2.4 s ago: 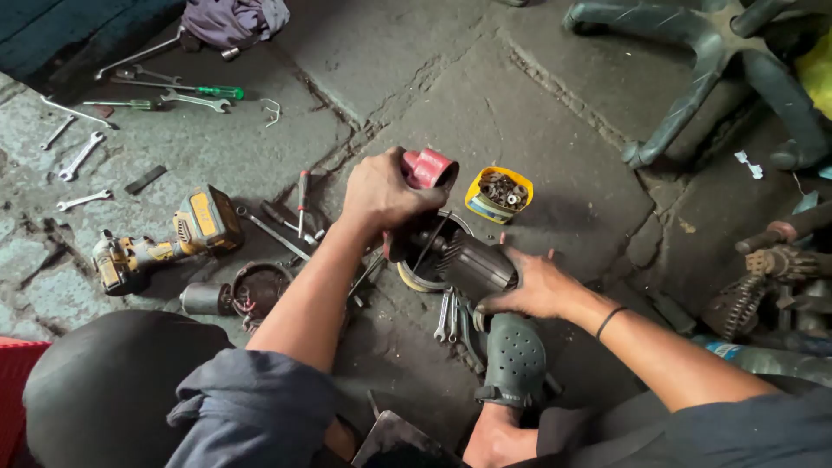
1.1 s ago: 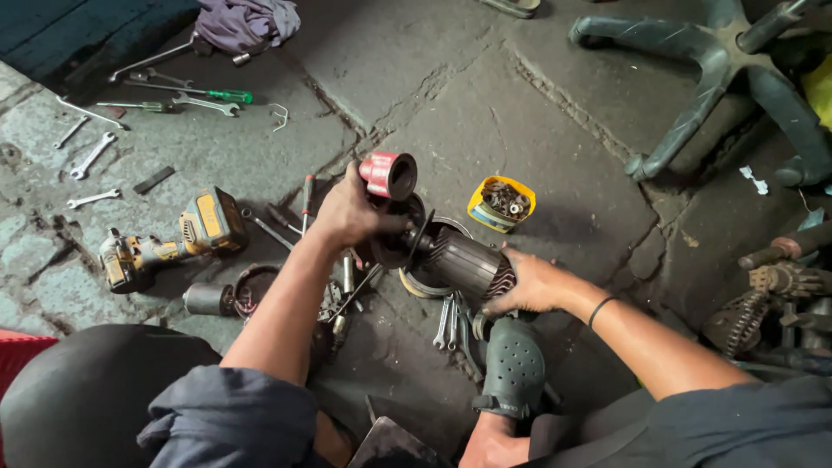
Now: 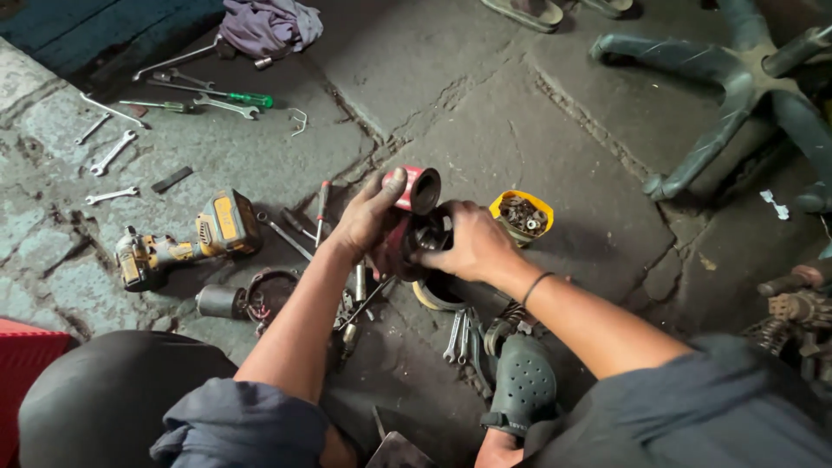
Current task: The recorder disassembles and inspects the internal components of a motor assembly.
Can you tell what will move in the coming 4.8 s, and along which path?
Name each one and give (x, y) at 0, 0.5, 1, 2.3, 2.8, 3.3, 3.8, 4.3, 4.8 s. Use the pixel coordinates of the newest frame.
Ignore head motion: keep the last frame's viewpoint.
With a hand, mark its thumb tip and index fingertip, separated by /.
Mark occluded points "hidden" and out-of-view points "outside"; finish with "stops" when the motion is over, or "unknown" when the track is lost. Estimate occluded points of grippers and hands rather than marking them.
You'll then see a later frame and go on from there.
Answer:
left hand: (399, 171)/(405, 174) (412, 179)/(404, 183) (410, 181)/(406, 185) (413, 183)/(408, 186) (437, 210)/(404, 186) (438, 211)/(403, 185) (436, 212)/(404, 184) (434, 211)/(403, 182) (411, 176)/(409, 177)
right hand: (417, 258)/(441, 217) (417, 260)/(453, 221) (418, 263)/(451, 220) (420, 260)/(452, 219) (417, 255)/(455, 215) (424, 257)/(453, 226) (422, 255)/(450, 221) (423, 258)/(453, 222) (435, 286)/(450, 220)

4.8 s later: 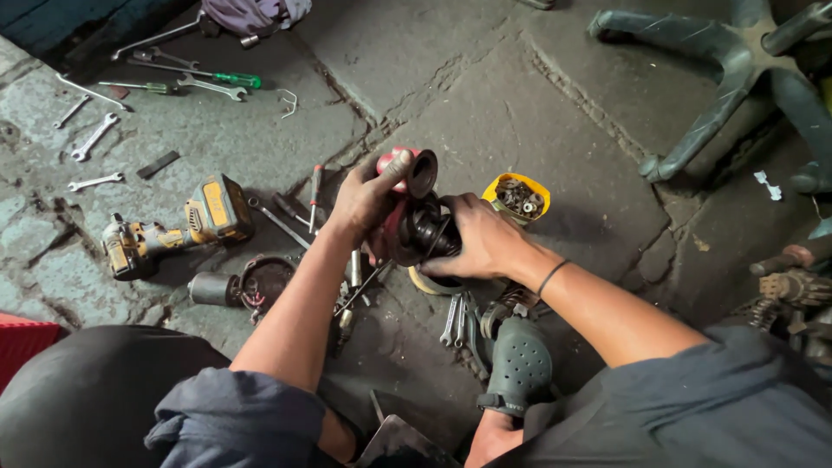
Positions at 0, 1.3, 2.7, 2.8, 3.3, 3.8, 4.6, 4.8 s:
red motor end housing: (404, 194) (400, 186) (430, 191) (430, 190) (435, 197) (429, 196) (404, 187) (400, 188)
motor armature with shaft and plate: (476, 269) (472, 253) (483, 276) (484, 275) (493, 274) (496, 270) (480, 263) (480, 260)
left hand: (405, 156)/(403, 159) (422, 186)/(397, 169) (446, 203)/(428, 157) (445, 199)/(429, 157) (455, 220)/(427, 158) (447, 214)/(422, 155) (423, 190)/(378, 157) (423, 191)/(377, 156)
right hand: (429, 270)/(445, 203) (471, 293)/(498, 243) (491, 321)/(514, 245) (497, 319)/(510, 247) (508, 311)/(504, 288) (512, 314)/(508, 284) (501, 311)/(501, 249) (499, 310)/(500, 255)

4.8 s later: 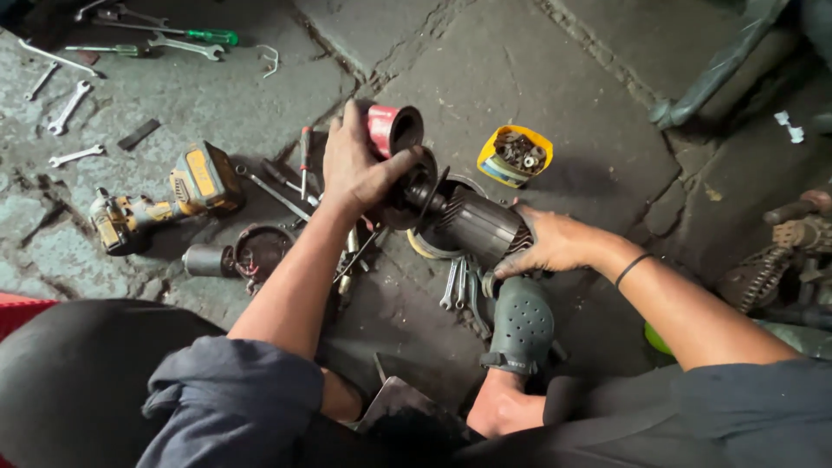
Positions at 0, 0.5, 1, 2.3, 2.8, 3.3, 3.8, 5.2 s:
left hand: (419, 154)/(368, 118) (415, 188)/(368, 115) (416, 201)/(370, 121) (406, 192)/(378, 125) (409, 194)/(380, 119) (407, 184)/(379, 123) stops
right hand: (503, 277)/(502, 221) (508, 280)/(520, 207) (447, 193)/(460, 161) (442, 170)/(443, 175) (440, 171)/(435, 175) (430, 160)/(435, 174) (441, 171)/(433, 172) (435, 179)/(449, 168)

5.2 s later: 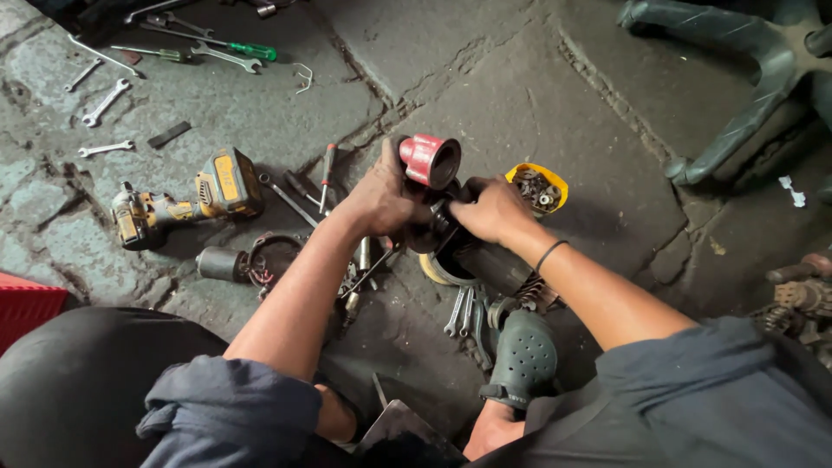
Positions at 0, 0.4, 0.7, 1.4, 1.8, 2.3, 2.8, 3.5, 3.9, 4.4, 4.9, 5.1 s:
left hand: (426, 212)/(403, 153) (428, 205)/(416, 149) (442, 199)/(419, 156) (436, 199)/(408, 157) (433, 198)/(409, 158) (435, 209)/(410, 166) (425, 206)/(397, 165) (427, 191)/(398, 151) (437, 195)/(411, 151) (437, 201)/(409, 158) (439, 204)/(402, 157) (435, 198)/(396, 161)
right hand: (454, 206)/(468, 196) (493, 193)/(513, 177) (521, 238)/(543, 225) (505, 271)/(511, 249) (499, 268)/(507, 244) (461, 317)/(452, 191) (419, 294)/(412, 193) (429, 304)/(422, 247) (463, 253)/(469, 95) (489, 206)/(491, 66) (466, 276)/(484, 227) (454, 269)/(479, 215)

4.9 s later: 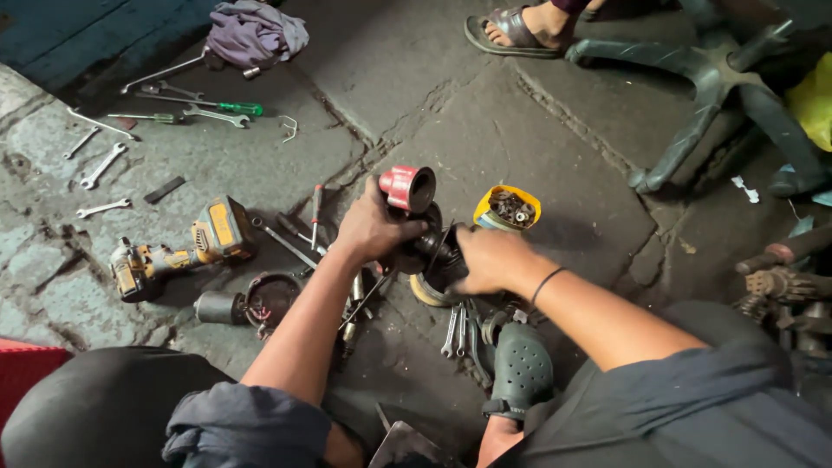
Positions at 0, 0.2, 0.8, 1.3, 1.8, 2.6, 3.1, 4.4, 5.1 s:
red motor end housing: (407, 204) (405, 204) (395, 204) (400, 209) (383, 218) (395, 217) (396, 212) (413, 219) (419, 217)
left hand: (423, 229)/(385, 189) (419, 224)/(380, 193) (413, 222)/(371, 187) (419, 228)/(382, 197) (351, 199)/(372, 203) (355, 218)/(363, 216) (354, 215)/(355, 204) (365, 201)/(366, 194) (381, 196)/(371, 193)
right hand: (455, 294)/(468, 246) (443, 289)/(461, 236) (442, 286)/(453, 242) (440, 287)/(463, 252) (442, 294)/(454, 243) (440, 294)/(461, 244) (441, 296)/(456, 223) (457, 307)/(447, 252) (465, 306)/(457, 267)

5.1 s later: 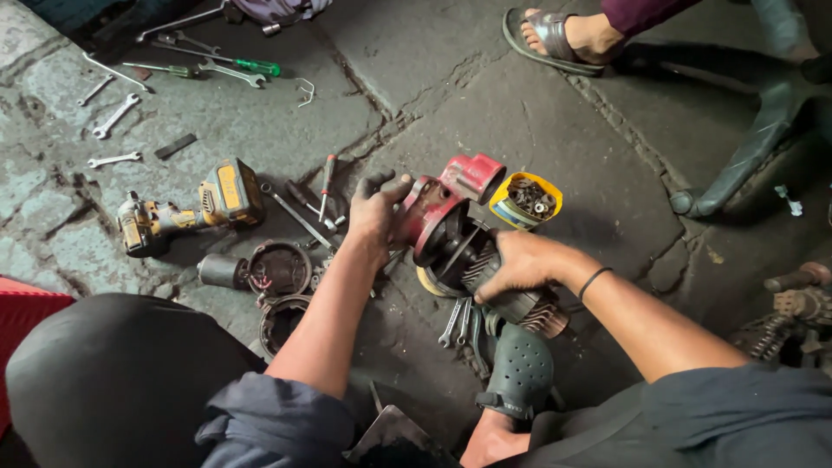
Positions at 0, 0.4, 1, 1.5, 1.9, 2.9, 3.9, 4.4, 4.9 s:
red motor end housing: (443, 203) (440, 202) (449, 201) (452, 204) (450, 203) (452, 202) (453, 196) (463, 191) (456, 191)
motor armature with shaft and plate: (502, 279) (502, 277) (510, 284) (512, 282) (510, 283) (501, 270) (506, 259) (504, 261) (494, 267)
left hand: (405, 177)/(394, 173) (402, 177)/(392, 176) (412, 176)/(400, 176) (415, 179)/(401, 178) (414, 179)/(401, 177) (416, 177)/(402, 178) (416, 179)/(384, 183) (476, 207)/(435, 170) (445, 181)/(430, 184)
right hand: (484, 302)/(477, 259) (486, 294)/(496, 261) (476, 244)/(491, 201) (475, 222)/(468, 223) (470, 225)/(466, 228) (492, 308)/(523, 241) (499, 299)/(521, 238) (500, 299)/(522, 233) (497, 312)/(511, 264)

